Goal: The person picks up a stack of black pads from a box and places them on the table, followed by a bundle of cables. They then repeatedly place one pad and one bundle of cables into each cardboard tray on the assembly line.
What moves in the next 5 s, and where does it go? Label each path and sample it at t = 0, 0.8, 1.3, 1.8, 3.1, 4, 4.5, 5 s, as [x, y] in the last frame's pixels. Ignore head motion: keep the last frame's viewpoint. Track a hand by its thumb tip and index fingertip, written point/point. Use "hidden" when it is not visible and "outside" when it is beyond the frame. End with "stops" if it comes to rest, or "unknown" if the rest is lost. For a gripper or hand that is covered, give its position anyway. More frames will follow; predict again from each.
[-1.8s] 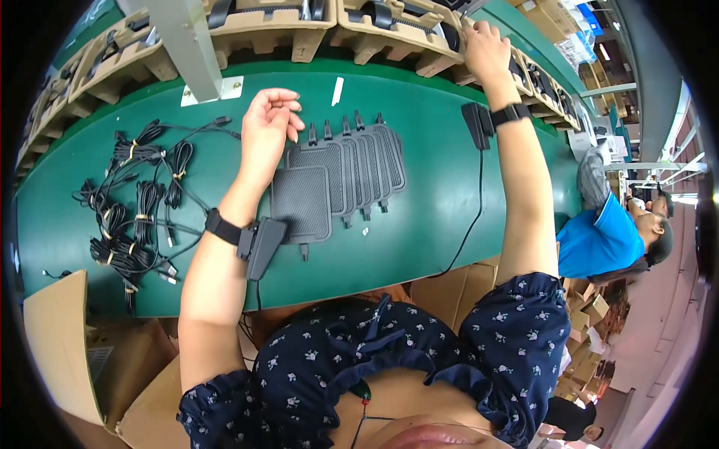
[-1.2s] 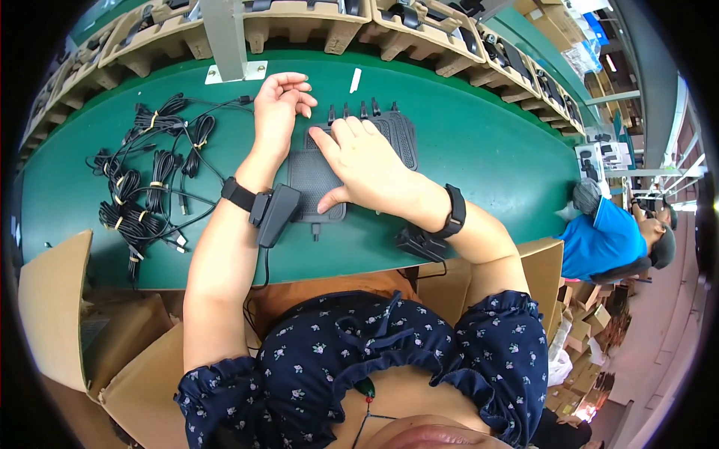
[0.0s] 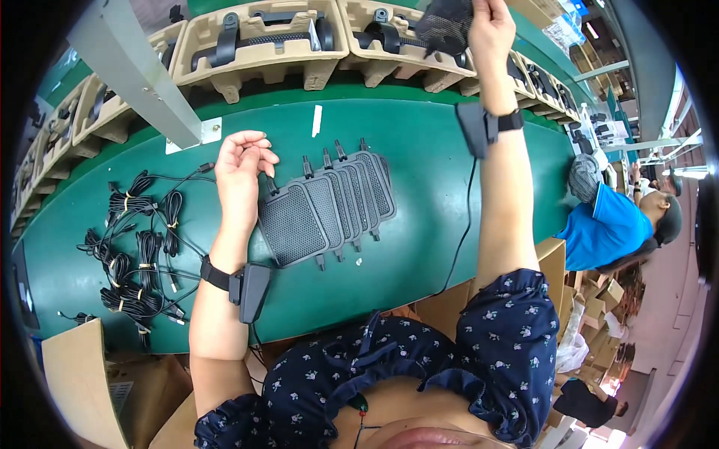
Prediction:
black mesh pad: [444, 25] [442, 29] [477, 48] stops
bundled black cable: [172, 221] [172, 221] [171, 244] [173, 185] [429, 38] [425, 19] [431, 29] [434, 29]
left hand: [254, 147]/[260, 137] [271, 146]/[275, 130] [281, 139]/[285, 128] [273, 130]/[266, 113] [260, 150]/[259, 132] [257, 154]/[261, 141] stops
right hand: outside [428, 16]/[425, 2] [192, 221]/[181, 225] [201, 173]/[191, 160] [423, 47]/[428, 34] [402, 14]/[409, 13] [433, 31]/[442, 30] [432, 31]/[429, 30]

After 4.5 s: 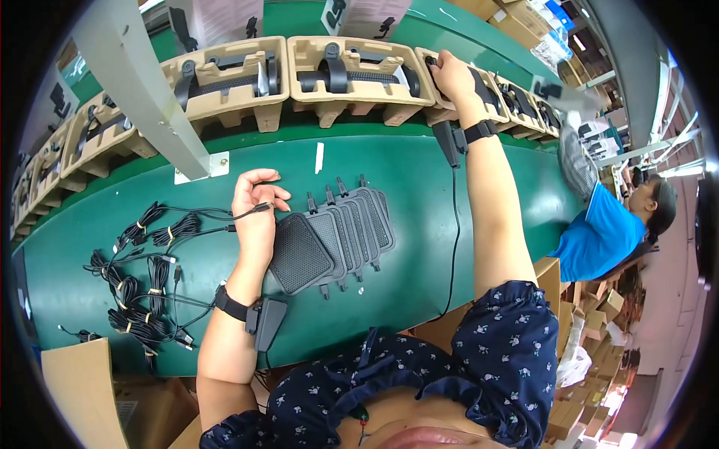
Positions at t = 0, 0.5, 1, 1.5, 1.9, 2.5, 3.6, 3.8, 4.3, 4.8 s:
black mesh pad: [300, 253] [300, 253] [300, 253] [300, 253] [300, 253] [300, 253] [454, 73] [474, 72] [441, 72] [466, 84]
bundled black cable: [434, 64] [436, 64] [471, 85] [471, 85] [471, 85] [471, 85] hidden hidden hidden hidden
molded cardboard tray: [463, 90] [463, 90] [463, 90] [468, 91] [477, 97] [493, 97] hidden hidden hidden hidden
left hand: [271, 184]/[275, 173] [270, 186]/[274, 175] [269, 187]/[268, 177] [258, 187]/[257, 177] [259, 194]/[259, 183] [265, 186]/[268, 174] [281, 193]/[286, 172] [279, 192]/[287, 174] [293, 192]/[296, 175] [310, 177]/[308, 176]
right hand: [435, 65]/[442, 64] [433, 64]/[430, 63] [512, 82]/[513, 69] [508, 88]/[502, 75] [514, 97]/[510, 81] [522, 99]/[518, 83] [485, 68]/[484, 56] [491, 51]/[487, 42] [449, 70]/[453, 58] [193, 239]/[176, 210]

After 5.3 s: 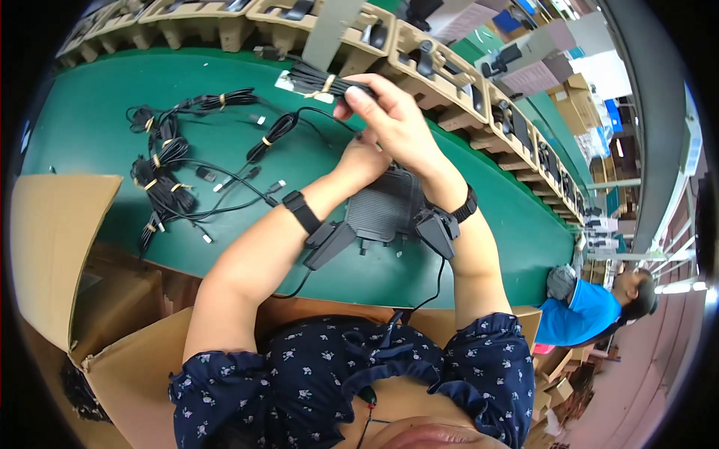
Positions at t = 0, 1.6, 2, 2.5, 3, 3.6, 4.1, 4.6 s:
black mesh pad: [374, 209] [374, 209] [374, 209] [374, 209] [374, 209] [352, 214] [358, 207] [363, 206]
bundled black cable: [324, 82] [507, 124] [500, 107] [501, 113] [508, 118] [532, 149] stops
left hand: [401, 146]/[405, 126] [379, 131]/[378, 132] [380, 133]/[380, 135] [379, 133]/[382, 137] [382, 131]/[384, 133] [359, 101]/[360, 102] [368, 109]/[370, 110] [364, 103]/[366, 104]
right hand: [357, 98]/[348, 86] [519, 116]/[520, 119] [509, 103]/[509, 113] [507, 115]/[511, 118] [511, 120]/[516, 115] [364, 238]/[364, 172] [341, 248]/[356, 181] [375, 208]/[380, 177]

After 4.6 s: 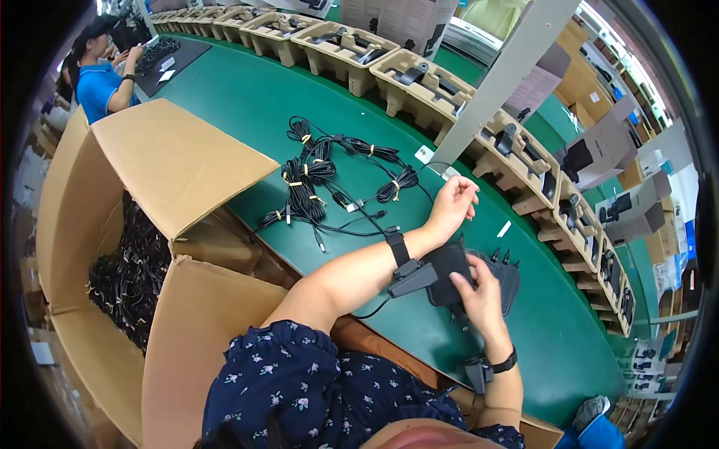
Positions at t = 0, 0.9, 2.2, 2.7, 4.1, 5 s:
black mesh pad: [447, 273] [597, 228] [611, 261] stops
bundled black cable: [397, 185] [397, 185] [530, 185] [525, 241] [588, 216] [591, 245]
left hand: [476, 189]/[477, 190] [482, 219]/[484, 220] [496, 228]/[500, 221] [490, 227]/[496, 221] [472, 218]/[476, 217] [468, 199]/[471, 198]
right hand: [456, 279]/[470, 255] [605, 234]/[611, 238] [519, 190]/[516, 185] [503, 241]/[520, 231] [584, 214]/[589, 217] [467, 302]/[457, 270]

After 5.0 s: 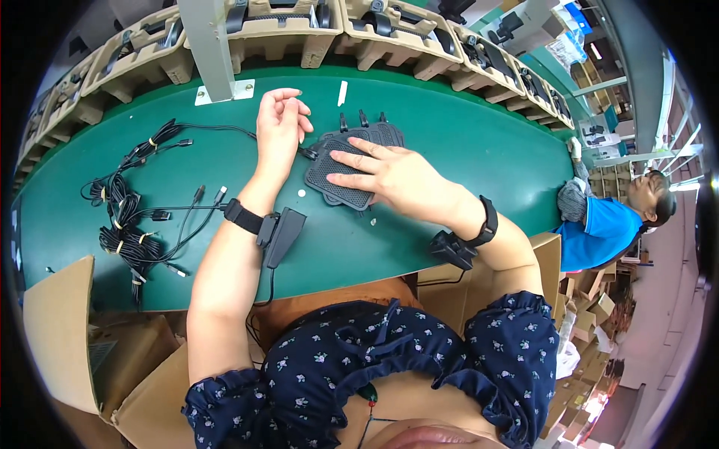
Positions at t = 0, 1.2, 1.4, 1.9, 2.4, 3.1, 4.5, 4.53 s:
black mesh pad: [343, 174] [460, 26] [444, 29] [459, 36] [459, 36] [459, 36] hidden hidden
bundled black cable: [153, 143] [153, 143] [153, 143] [153, 143] [176, 144] [392, 65] [455, 21] [458, 21]
left hand: [296, 97]/[299, 93] [309, 107]/[315, 103] [320, 105]/[326, 101] [320, 97]/[328, 94] [355, 113]/[352, 110] [362, 122]/[358, 104] [324, 125]/[289, 92] [324, 124]/[290, 93]
right hand: [376, 197]/[338, 176] [473, 9]/[470, 1] [454, 28]/[453, 16] [234, 106]/[217, 99] [188, 143]/[188, 121] [395, 77]/[386, 67] [451, 26]/[458, 14] [454, 23]/[460, 12]

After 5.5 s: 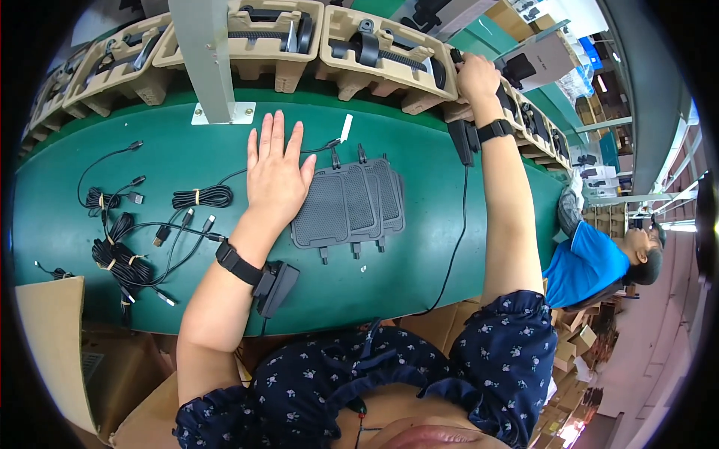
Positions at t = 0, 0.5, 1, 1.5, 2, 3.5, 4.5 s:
bundled black cable: [460, 59] [474, 65] [479, 90] [490, 85] [499, 85] [508, 102] [508, 102]
right hand: [465, 62]/[472, 59] [473, 66]/[479, 66] [468, 86]/[483, 80] [497, 86]/[503, 86] [496, 79]/[504, 73] [546, 113]/[546, 122] [526, 117]/[537, 99]

